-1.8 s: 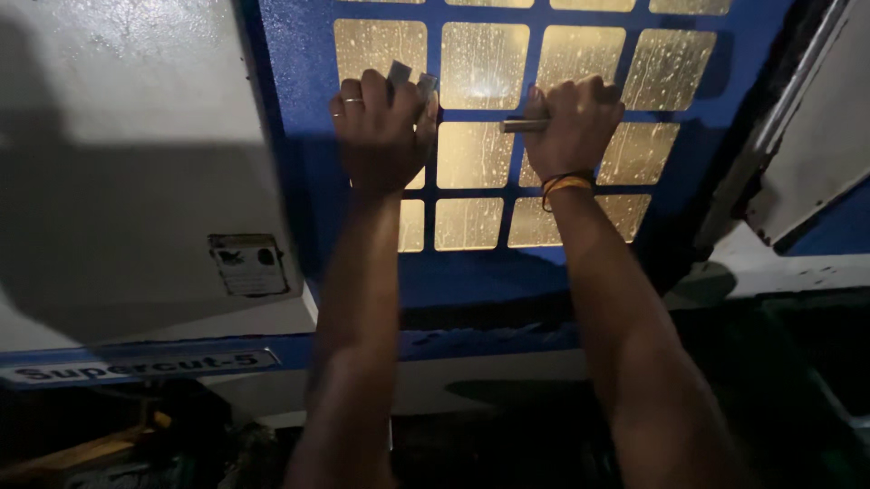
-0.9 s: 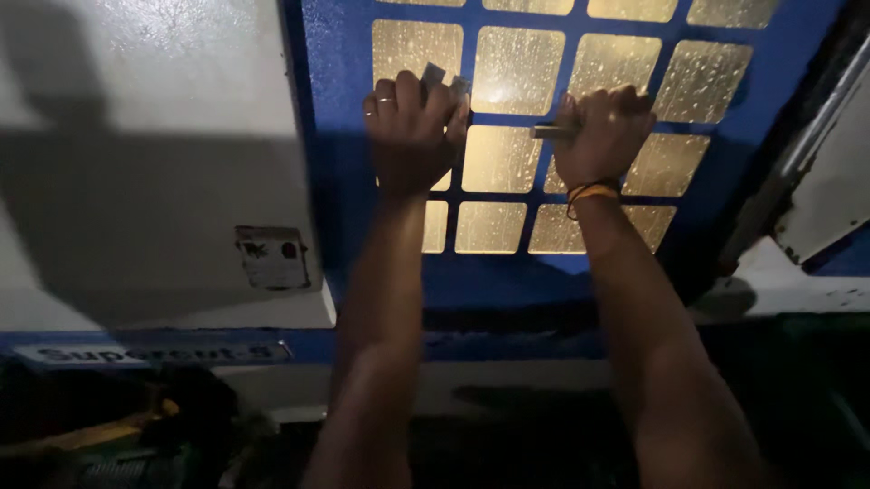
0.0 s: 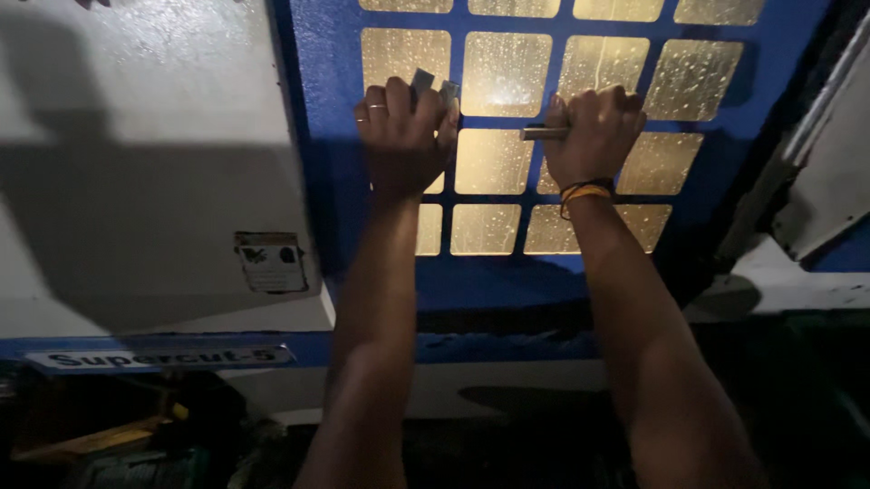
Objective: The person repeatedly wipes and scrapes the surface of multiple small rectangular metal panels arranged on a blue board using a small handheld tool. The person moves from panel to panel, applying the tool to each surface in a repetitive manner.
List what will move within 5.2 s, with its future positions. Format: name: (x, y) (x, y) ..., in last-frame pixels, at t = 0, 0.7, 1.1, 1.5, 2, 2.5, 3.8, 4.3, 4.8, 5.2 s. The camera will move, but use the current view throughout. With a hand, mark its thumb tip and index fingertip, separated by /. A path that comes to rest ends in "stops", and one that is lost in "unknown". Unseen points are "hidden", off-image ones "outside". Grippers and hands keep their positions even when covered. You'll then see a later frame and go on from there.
left hand: (450, 105)/(427, 105) (450, 104)/(427, 105) (453, 102)/(427, 102) (452, 99)/(430, 98) (454, 99)/(431, 98) (451, 93)/(428, 96) (452, 99)/(427, 98) (451, 99)/(426, 95) (453, 91)/(428, 85) (454, 95)/(431, 96)
right hand: (559, 102)/(575, 115) (556, 97)/(580, 102) (558, 96)/(581, 99) (564, 95)/(583, 108) (560, 96)/(584, 97) (561, 93)/(580, 91) (560, 94)/(581, 92) (562, 92)/(582, 82) (562, 89)/(583, 79) (563, 94)/(580, 112)

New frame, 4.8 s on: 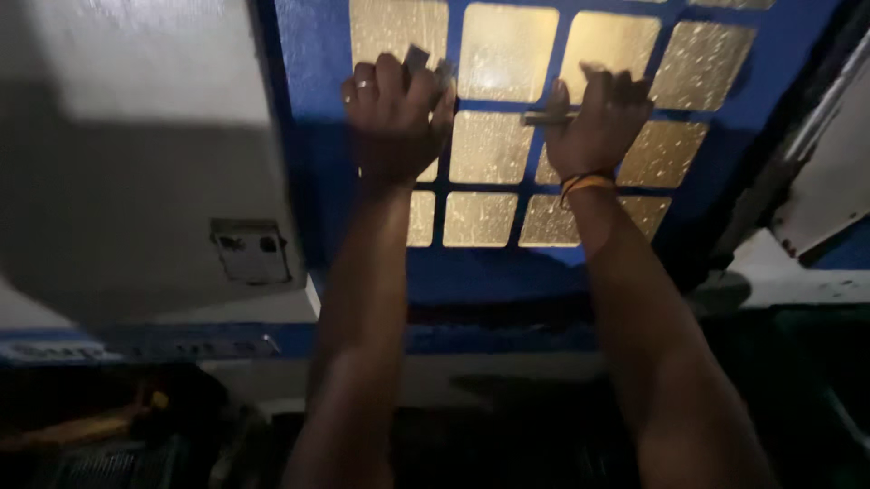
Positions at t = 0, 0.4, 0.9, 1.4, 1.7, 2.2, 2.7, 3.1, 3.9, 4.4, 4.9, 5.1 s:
short steel rod: (557, 118) (560, 118) (557, 116) (555, 119) (555, 121) (557, 125) (560, 124) (562, 117) (566, 105) (574, 101) (576, 99) (565, 102)
left hand: (445, 75)/(419, 68) (446, 80)/(422, 81) (443, 81)/(420, 80) (445, 82)/(421, 85) (444, 79)/(419, 83) (444, 88)/(420, 86) (449, 86)/(423, 80) (451, 87)/(423, 83) (448, 89)/(424, 83) (446, 90)/(424, 79) (448, 90)/(423, 73) (448, 88)/(423, 82)
right hand: (560, 76)/(582, 66) (561, 81)/(578, 101) (556, 78)/(572, 105) (554, 79)/(574, 101) (558, 80)/(578, 99) (557, 85)/(577, 105) (561, 83)/(580, 106) (558, 82)/(586, 101) (554, 80)/(589, 101) (565, 77)/(587, 98) stops

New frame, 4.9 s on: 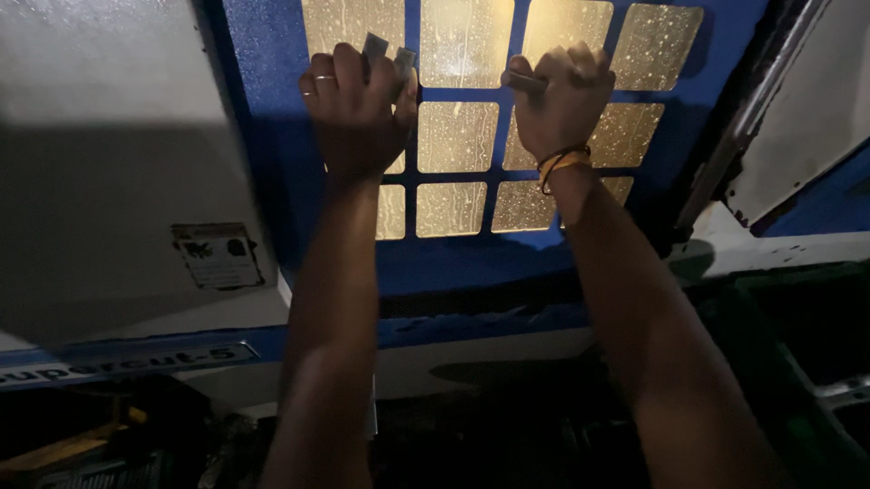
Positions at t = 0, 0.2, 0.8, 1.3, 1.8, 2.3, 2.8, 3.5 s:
short steel rod: (534, 84) (524, 88) (521, 97) (519, 99) (519, 103) (519, 102) (521, 104) (522, 110)
right hand: (509, 57)/(542, 85) (513, 62)/(539, 81) (511, 66)/(545, 95) (510, 66)/(540, 87) (511, 61)/(541, 92) (517, 64)/(541, 90) (516, 63)/(541, 93) (522, 76)/(545, 108)

